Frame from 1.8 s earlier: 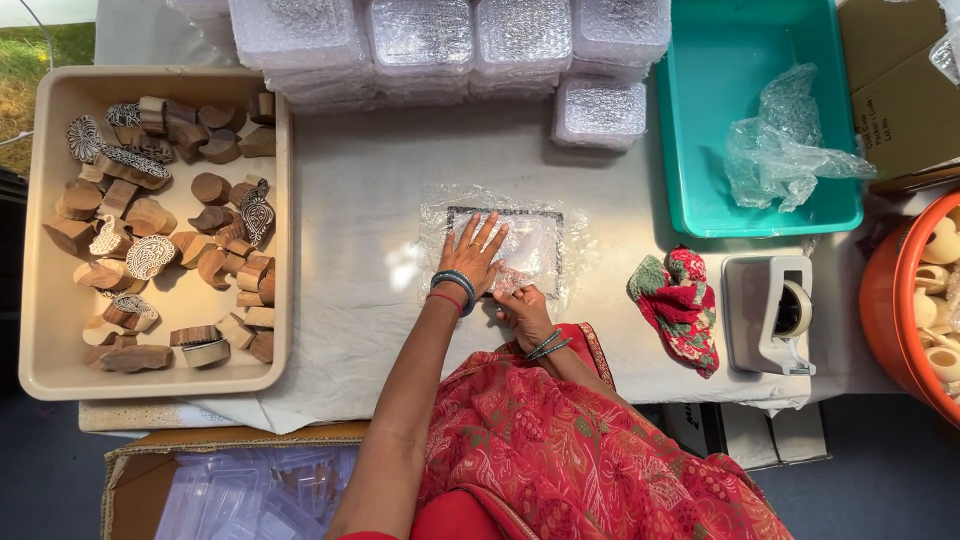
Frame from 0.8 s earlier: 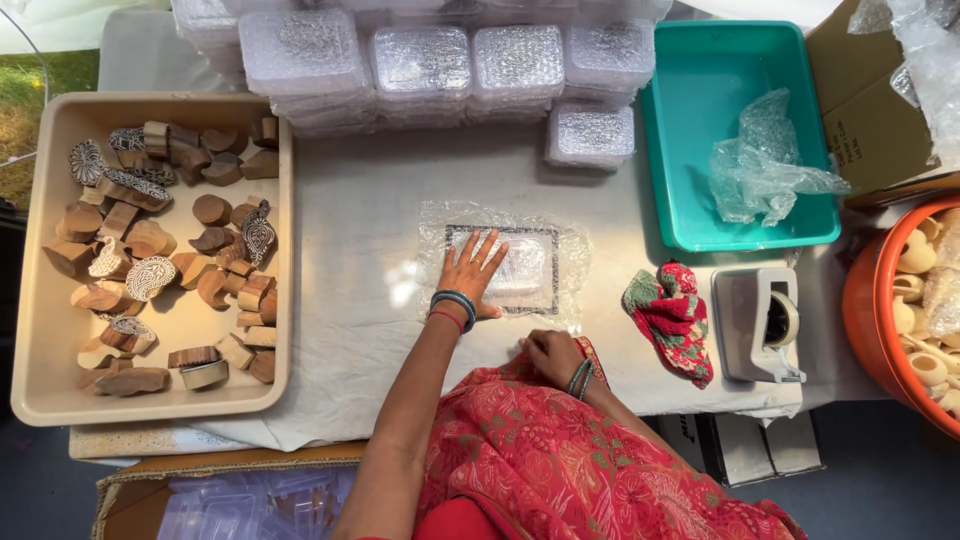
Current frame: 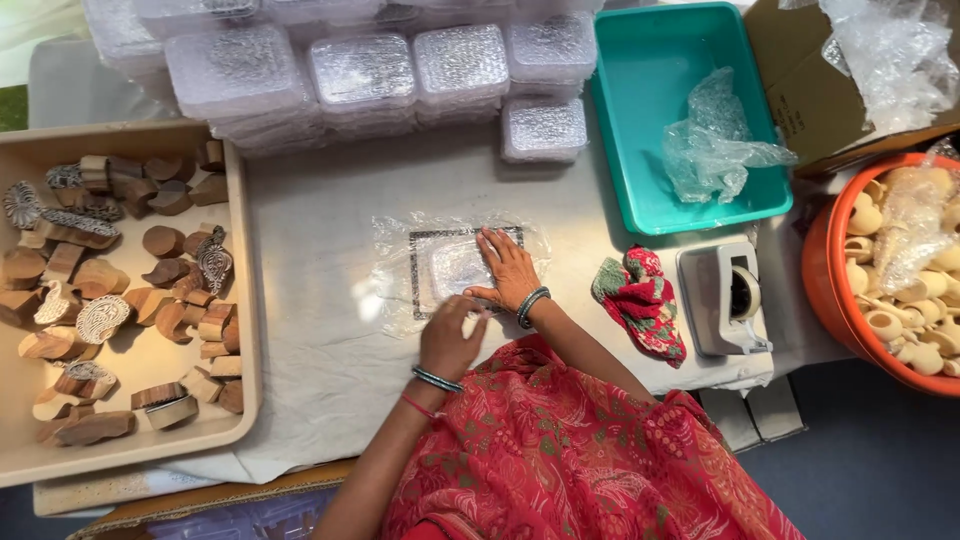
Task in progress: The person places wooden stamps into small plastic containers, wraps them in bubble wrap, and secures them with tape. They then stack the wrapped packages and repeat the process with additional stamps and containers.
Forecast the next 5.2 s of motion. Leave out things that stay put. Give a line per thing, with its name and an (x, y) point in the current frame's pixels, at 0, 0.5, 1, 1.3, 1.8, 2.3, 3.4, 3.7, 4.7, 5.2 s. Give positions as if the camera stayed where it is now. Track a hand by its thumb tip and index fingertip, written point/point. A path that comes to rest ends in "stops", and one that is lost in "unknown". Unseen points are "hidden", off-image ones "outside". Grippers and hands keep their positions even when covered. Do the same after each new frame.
small clear plastic container: (463, 267) (467, 270) (468, 269) (473, 267) (479, 263) (485, 269) (470, 272) (482, 266) (481, 269) (499, 243)
bubble wrap sheet: (458, 270) (462, 274) (461, 272) (468, 268) (472, 261) (479, 272) (469, 267) (478, 266) (477, 275) (493, 251)
left hand: (489, 318)/(478, 313) (626, 456)/(609, 397) (670, 529)/(633, 477) (717, 487)/(708, 475) (645, 405)/(644, 350) (479, 311)/(455, 236) (435, 303)/(397, 249) (473, 306)/(461, 242) (434, 247)/(439, 260) (405, 294)/(380, 275)
right hand: (464, 294)/(478, 233) (469, 295)/(484, 234) (467, 294)/(482, 232) (468, 292)/(486, 231) (477, 289)/(494, 231) (509, 314)/(500, 237) (470, 298)/(468, 238) (508, 303)/(516, 231) (521, 243)/(526, 263) (577, 244)/(587, 229)

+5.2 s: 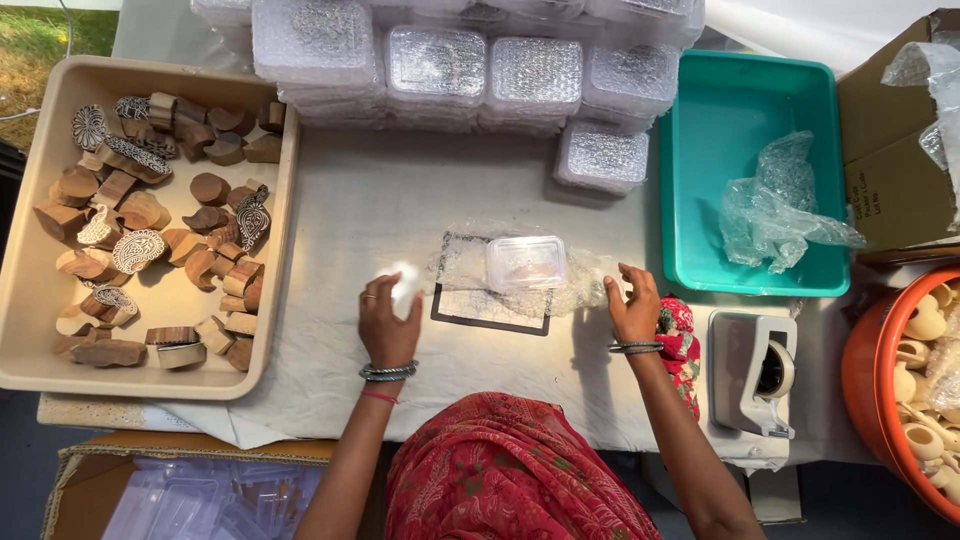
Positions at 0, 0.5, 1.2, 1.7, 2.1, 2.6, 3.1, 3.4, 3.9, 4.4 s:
small clear plastic container: (525, 262) (529, 265) (524, 261) (519, 261) (517, 263) (521, 274) (527, 278) (525, 282) (517, 277) (518, 275)
left hand: (421, 296)/(400, 273) (505, 288)/(499, 279) (532, 310)/(536, 280) (530, 310)/(532, 278) (526, 312)/(531, 281) (508, 294)/(521, 283) (498, 251)/(510, 250) (496, 254)/(503, 252) (495, 276)/(499, 268) (496, 280)/(510, 252)
right hand: (604, 282)/(618, 268) (565, 299)/(563, 287) (554, 267)/(566, 265) (524, 236)/(519, 202) (536, 252)/(537, 246) (536, 272)/(539, 261) (538, 280)/(553, 251) (541, 307)/(546, 285) (520, 304)/(540, 268) (543, 274)/(539, 261)

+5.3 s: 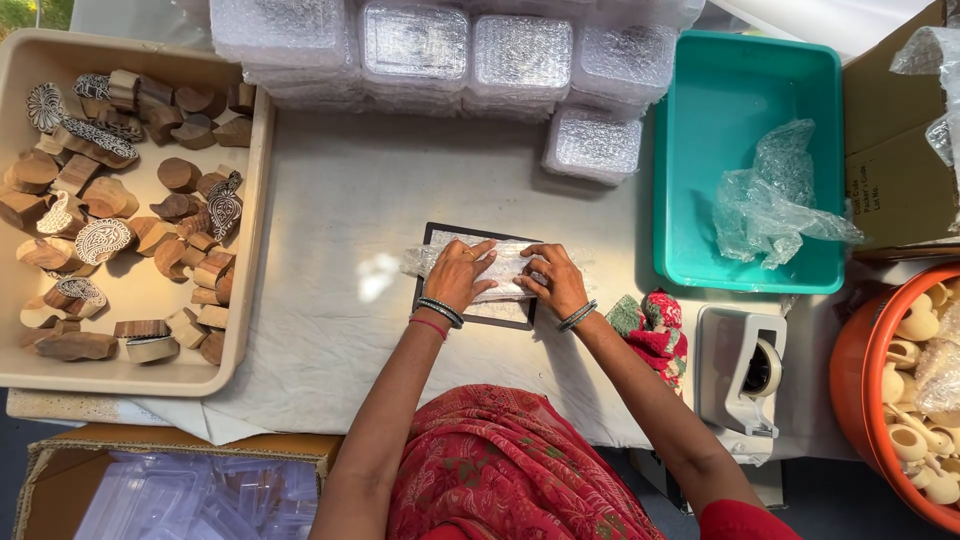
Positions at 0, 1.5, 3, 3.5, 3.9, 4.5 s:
small clear plastic container: (502, 270) (491, 274) (494, 270) (496, 265) (525, 270) (530, 271)
bubble wrap sheet: (499, 270) (492, 274) (487, 270) (494, 268) (520, 272) (525, 272)
left hand: (493, 287)/(494, 255) (427, 287)/(418, 262) (485, 279)/(482, 261) (483, 277)/(482, 261) (508, 280)/(508, 264) (513, 282)/(512, 264)
right hand: (516, 281)/(529, 277) (512, 289)/(513, 257) (520, 273)/(519, 257) (609, 343)/(611, 335) (805, 433)/(807, 428) (775, 408)/(773, 414)

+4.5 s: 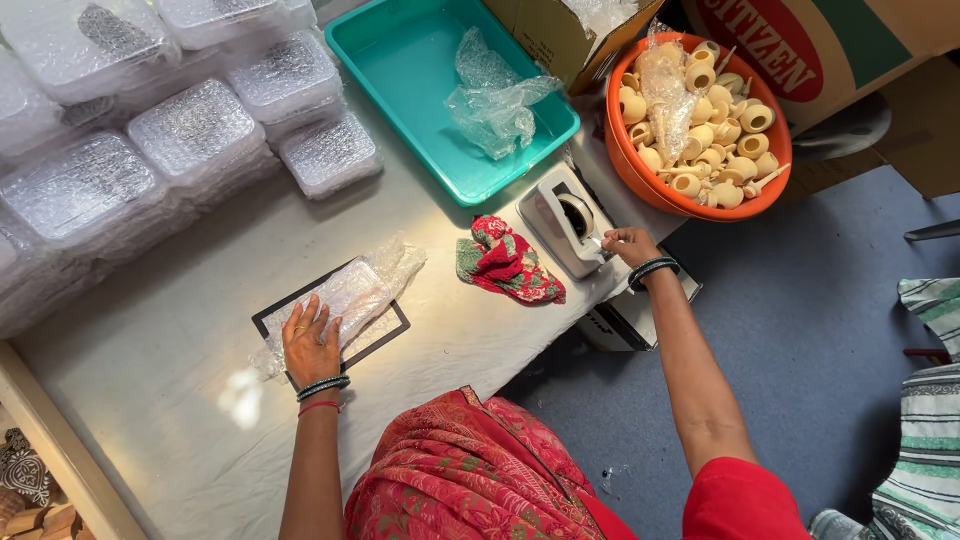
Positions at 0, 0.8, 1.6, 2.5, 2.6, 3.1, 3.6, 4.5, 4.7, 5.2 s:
small clear plastic container: (346, 300) (341, 296) (331, 309) stops
bubble wrap sheet: (343, 305) (340, 300) (328, 314) stops
strip of clear tape: (598, 243) (609, 268) (455, 287) (349, 288) (348, 289) (352, 300) (354, 303) (366, 314) (368, 314) (358, 308)
right hand: (602, 243)/(605, 247) (612, 265)/(618, 279) (458, 277)/(459, 284) (343, 279)/(356, 290) (342, 278)/(357, 288) (344, 291)/(359, 300) (349, 294)/(363, 298) (363, 311)/(371, 312) (367, 312)/(380, 312) (343, 284)/(369, 307)

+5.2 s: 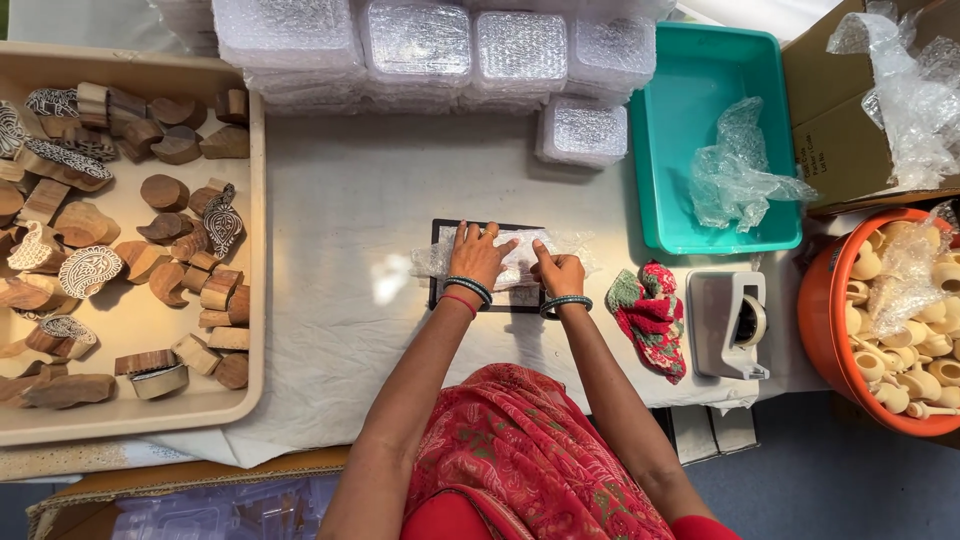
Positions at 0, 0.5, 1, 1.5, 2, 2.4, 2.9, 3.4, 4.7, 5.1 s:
left hand: (502, 267)/(516, 240) (502, 269)/(516, 240) (529, 279)/(512, 240) (517, 272)/(511, 257) (506, 270)/(509, 255) (513, 260)/(507, 245) (516, 260)/(507, 247) (423, 252)/(416, 234) (444, 266)/(436, 258) (464, 266)/(460, 257)
right hand: (536, 240)/(535, 271) (532, 256)/(532, 271) (535, 255)/(533, 266) (534, 258)/(534, 269) (532, 260)/(534, 274) (529, 264)/(531, 279) (525, 269)/(541, 288) (544, 283)/(548, 281) (480, 280)/(476, 256) (483, 279)/(484, 259)

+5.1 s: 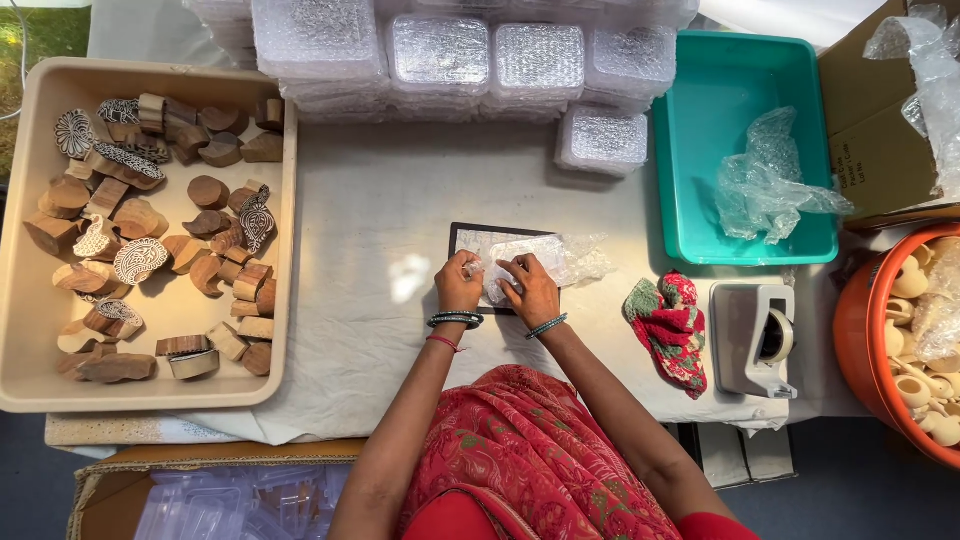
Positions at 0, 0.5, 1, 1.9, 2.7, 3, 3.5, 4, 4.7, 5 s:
left hand: (480, 270)/(477, 261) (503, 271)/(500, 263) (466, 262)/(466, 246) (527, 304)/(514, 257) (527, 308)/(516, 259) (529, 300)/(511, 259) (515, 288)/(511, 261) stops
right hand: (498, 282)/(499, 262) (519, 276)/(515, 251) (523, 265)/(525, 253) (545, 284)/(541, 263) (591, 296)/(599, 279) (570, 279)/(568, 243) (568, 268)/(564, 256) (554, 271)/(560, 252) stops

